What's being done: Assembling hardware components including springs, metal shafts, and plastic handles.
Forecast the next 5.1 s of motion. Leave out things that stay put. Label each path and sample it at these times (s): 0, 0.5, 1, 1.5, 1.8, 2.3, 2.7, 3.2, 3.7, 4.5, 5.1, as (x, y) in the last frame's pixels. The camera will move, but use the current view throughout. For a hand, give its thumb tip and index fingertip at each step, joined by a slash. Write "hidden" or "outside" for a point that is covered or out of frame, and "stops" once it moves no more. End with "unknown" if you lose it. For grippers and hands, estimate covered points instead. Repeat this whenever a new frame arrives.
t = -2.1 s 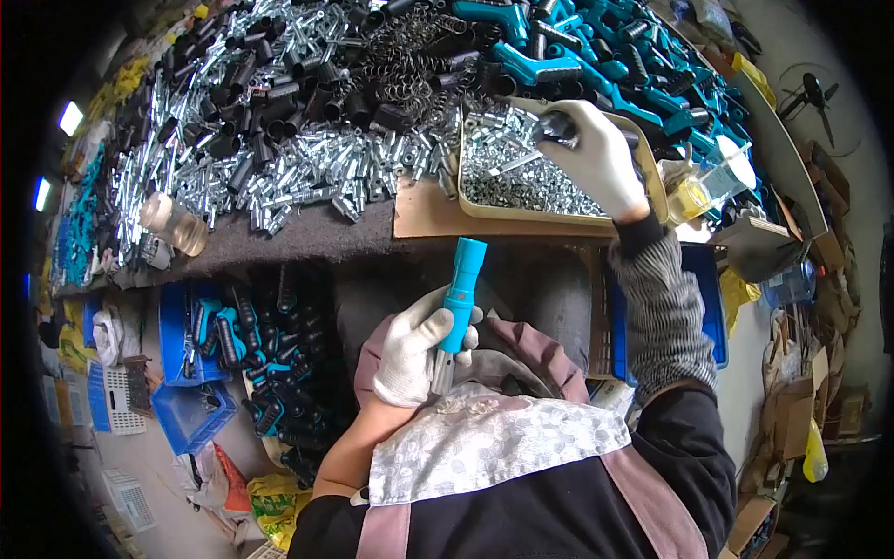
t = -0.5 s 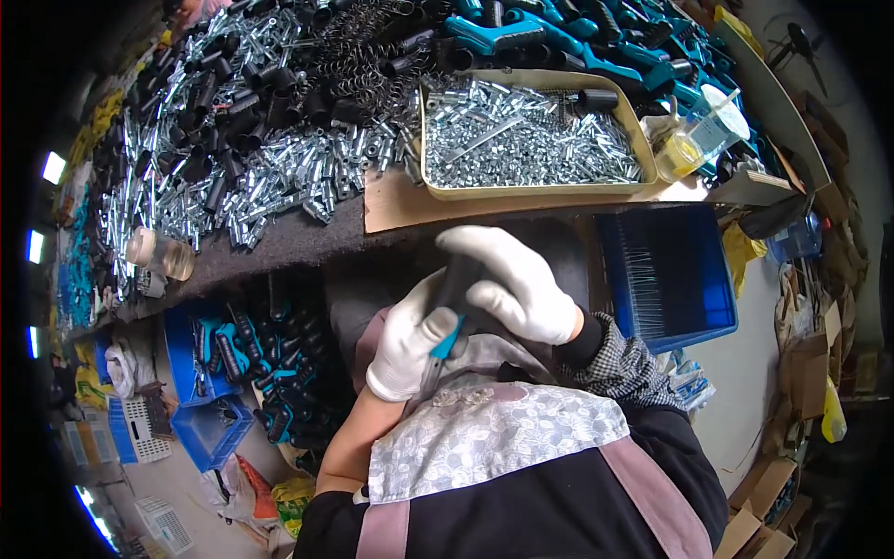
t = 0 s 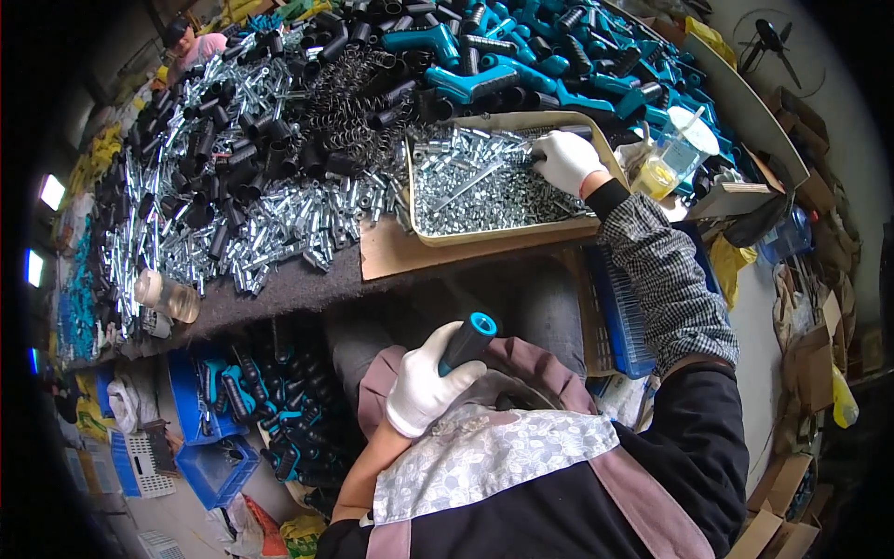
teal barrel with metal tip: (465, 345) (447, 338) (427, 329) (423, 341) (422, 365) (429, 404) (398, 361) (405, 390) (376, 355) (400, 399) (397, 394)
black plastic grip sleeve: (465, 347) (450, 336) (429, 328) (426, 336) (427, 360) (439, 403) (409, 357) (416, 388) (389, 350) (417, 396) (414, 391)
teal pistol-grip handle: (468, 85) (468, 85) (457, 83) (514, 284) (507, 313) (499, 320) (488, 352) (469, 372) (451, 331) (476, 379) (469, 376)
black coil spring: (538, 154) (467, 304) (453, 288) (454, 297) (458, 340) hidden hidden hidden hidden hidden hidden
left hand: (483, 364)/(460, 325) (468, 357)/(446, 314) (454, 349)/(420, 307) (445, 361)/(418, 317) (437, 385)/(418, 340) (437, 434)/(442, 391) (408, 384)/(400, 338) (419, 421)/(412, 373) (383, 361)/(372, 349) (411, 383)/(402, 376) (414, 387)/(407, 374)
right hand: (535, 162)/(534, 153) (470, 306)/(468, 295) (472, 102)/(439, 65) (513, 271)/(491, 258) (509, 334)/(483, 308) (502, 385)/(468, 389) (458, 337)/(440, 339) (477, 392)/(439, 378) (485, 318)/(446, 273) (470, 322)/(447, 305) (467, 328)/(438, 313)

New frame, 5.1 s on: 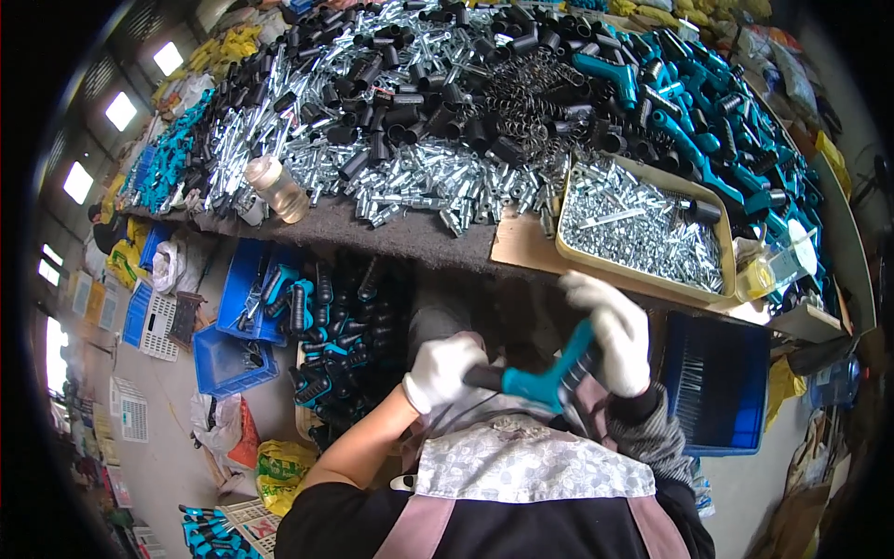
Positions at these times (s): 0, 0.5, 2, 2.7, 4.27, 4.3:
teal barrel with metal tip: (468, 373) (488, 341) (521, 371) (525, 371) (502, 367) (504, 367)
teal pistol-grip handle: (553, 382) (559, 401) (601, 380) (617, 379) stops
left hand: (486, 374)/(486, 359) (489, 328)/(491, 313) (467, 357)/(475, 346) (470, 359)/(470, 330) (462, 360)/(452, 338) (466, 363)/(454, 335)
right hand: (581, 337)/(562, 313) (502, 349)/(498, 343) (508, 381)/(502, 354) (509, 383)/(506, 353) (496, 382)/(494, 363) (497, 382)/(496, 362)

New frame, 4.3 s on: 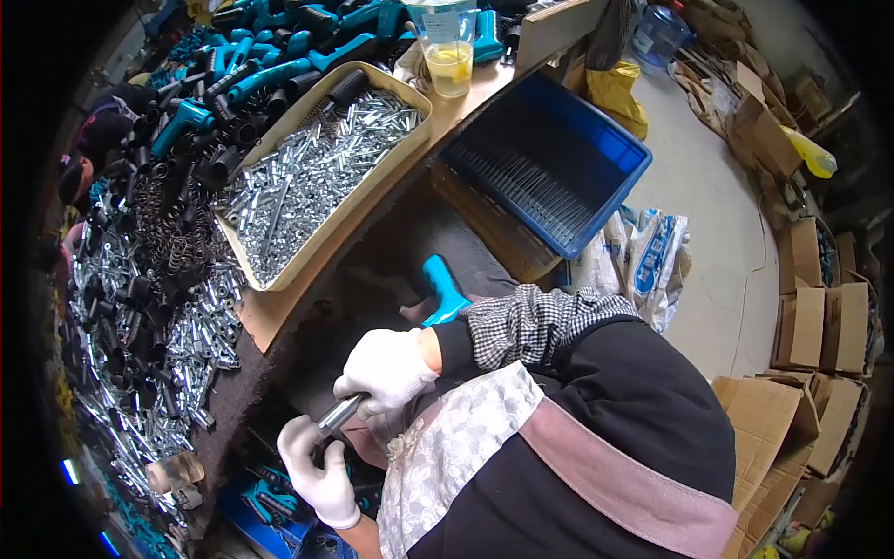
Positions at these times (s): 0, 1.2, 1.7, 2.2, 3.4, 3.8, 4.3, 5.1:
teal barrel with metal tip: (363, 398) (362, 385) (386, 383) (368, 379) (381, 377) (377, 373) (385, 376) (365, 359)
teal pistol-grip handle: (446, 293) (417, 304) (424, 294) (432, 284) (431, 283) (432, 274) (429, 286) (367, 443)
left hand: (336, 436)/(312, 427) (325, 416)/(315, 411) (365, 433)/(350, 418) (336, 420)/(316, 402) (359, 423)/(348, 414) (352, 416)/(336, 404) (362, 419)/(346, 407) (390, 432)/(346, 408)
right hand: (371, 414)/(358, 400) (369, 405)/(352, 388) (391, 398)/(378, 390) (379, 400)/(362, 379) (389, 394)/(369, 380) (386, 388)/(365, 375) (391, 394)/(372, 378) (346, 254)/(348, 276)

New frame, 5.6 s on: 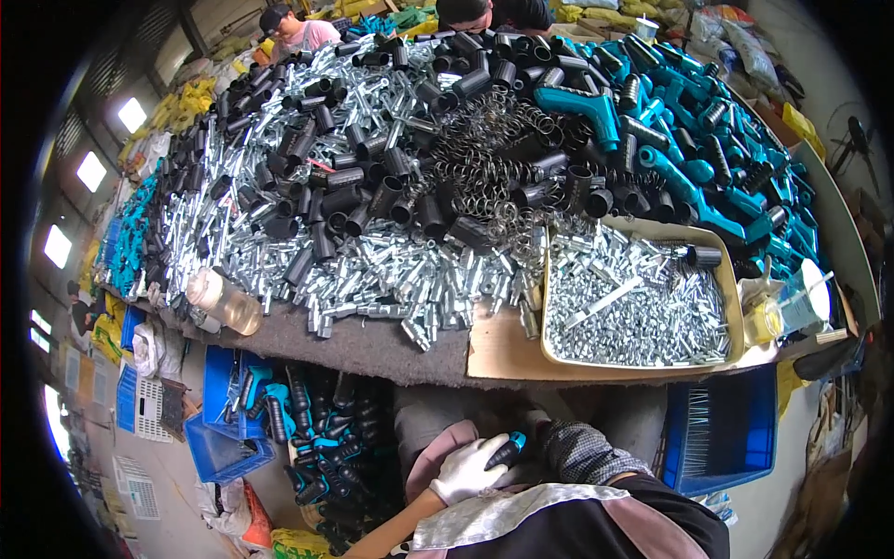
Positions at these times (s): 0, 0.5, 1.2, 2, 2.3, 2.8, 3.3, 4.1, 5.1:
teal barrel with metal tip: hidden hidden hidden hidden hidden (438, 423) (269, 380) hidden hidden
black plastic grip sleeve: hidden hidden hidden hidden hidden (424, 422) (259, 377) hidden hidden
teal pistol-grip handle: (508, 450) (508, 442) (519, 439) hidden hidden (383, 427) (234, 378) (267, 379) hidden
left hand: (508, 468)/(505, 436) (509, 457)/(504, 431) (517, 444)/(509, 426) (523, 433)/(520, 422) (525, 432)/(521, 421) (380, 459)/(359, 422) (243, 390)/(222, 372) (261, 377)/(255, 368) (335, 232)/(336, 227)
right hand: (516, 384)/(516, 379) (512, 377)/(513, 367) (500, 397)/(496, 390) (511, 398)/(511, 389) (514, 389)/(513, 380) (571, 378)/(561, 373) (553, 399)/(544, 396) (594, 395)/(570, 383) (384, 211)/(381, 207)

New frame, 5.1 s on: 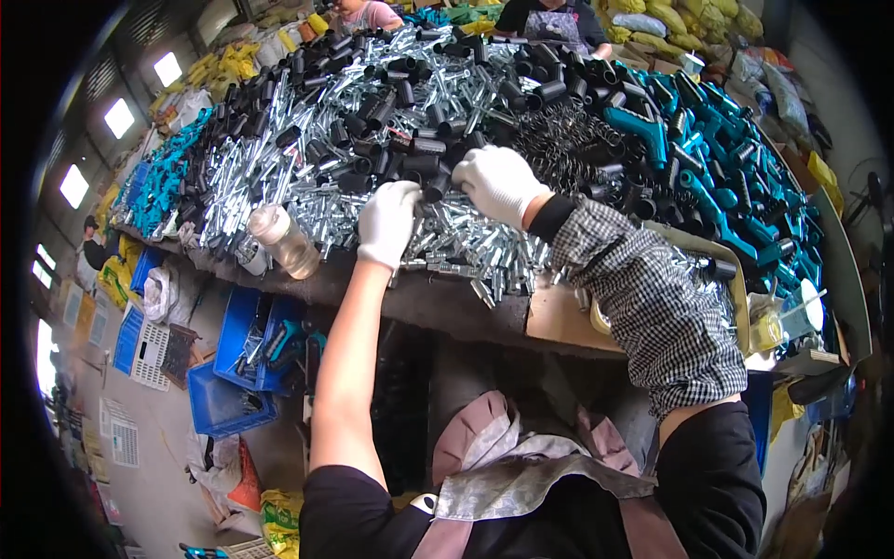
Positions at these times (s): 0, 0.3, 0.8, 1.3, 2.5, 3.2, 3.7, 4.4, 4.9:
steel shaft with thick end: hidden (441, 257) (445, 275) (450, 286) (443, 271) (452, 330) (541, 388) (513, 386) (509, 374)
slotted metal sleeve: hidden hidden hidden hidden (472, 124) (562, 300) (570, 405) (538, 403) (557, 391)
black coil spring: hidden hidden hidden hidden hidden hidden hidden (658, 321) (599, 402)
left hand: (414, 194)/(414, 191) (421, 259)/(419, 259) (439, 284)/(438, 269) (455, 298)/(445, 278) (442, 279)/(436, 266) (423, 327)/(437, 320) (562, 410)/(559, 379) (533, 397)/(517, 373) (499, 372)/(490, 332)
right hand: (466, 184)/(462, 181) (476, 117)/(475, 116) (410, 127)/(411, 121) (400, 127)/(401, 124) (478, 134)/(469, 134) (563, 308)/(558, 255) (583, 411)/(561, 397) (649, 327)/(660, 311) (613, 414)/(620, 396)

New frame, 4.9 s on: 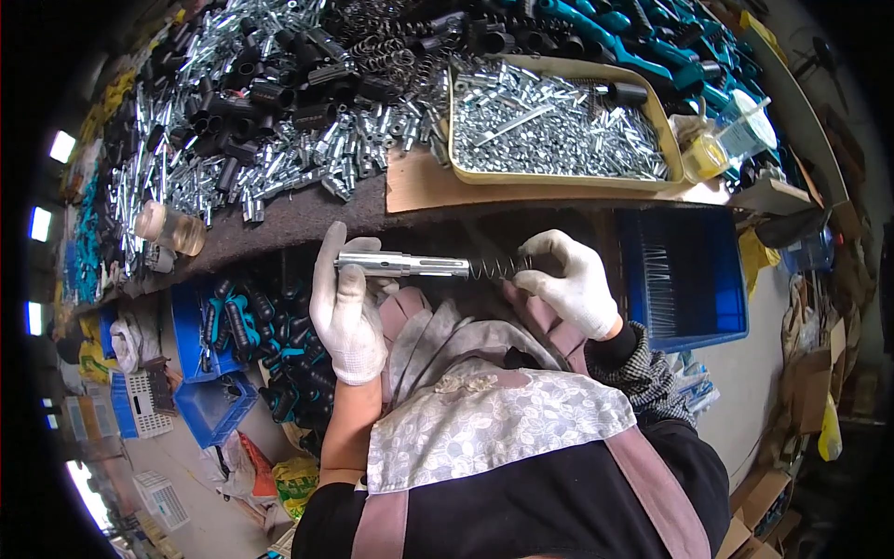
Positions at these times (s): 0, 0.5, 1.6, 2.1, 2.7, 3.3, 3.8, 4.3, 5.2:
steel shaft with thick end: (366, 263) (379, 265) (449, 316) (457, 309) (419, 295) (409, 293) (406, 322) (430, 331) (420, 315)
slotted metal sleeve: (430, 266) (435, 268) (475, 304) (483, 297) (443, 266) (431, 268) (443, 302) (470, 314) (455, 289)
black coil spring: (499, 267) (495, 271) (493, 295) (503, 286) (458, 241) (446, 244) (468, 286) (495, 301) (479, 273)
thin steel pin rod: hidden hidden hidden (653, 299) (487, 291) (471, 306) (523, 268) (503, 298) hidden
left hand: (343, 264)/(339, 227) (353, 263)/(350, 236) (458, 324)/(453, 305) (464, 315)/(458, 296) (442, 299)/(428, 278) (424, 296)/(420, 284) (427, 331)/(417, 304) (445, 341)/(438, 318) (441, 317)/(428, 294)
right hand: (520, 277)/(524, 254) (506, 287)/(511, 263) (651, 281)/(648, 274) (652, 282)/(652, 279) (498, 299)/(486, 282) (480, 318)/(475, 301) (551, 266)/(547, 262) (488, 317)/(493, 290) (498, 308)/(477, 277)

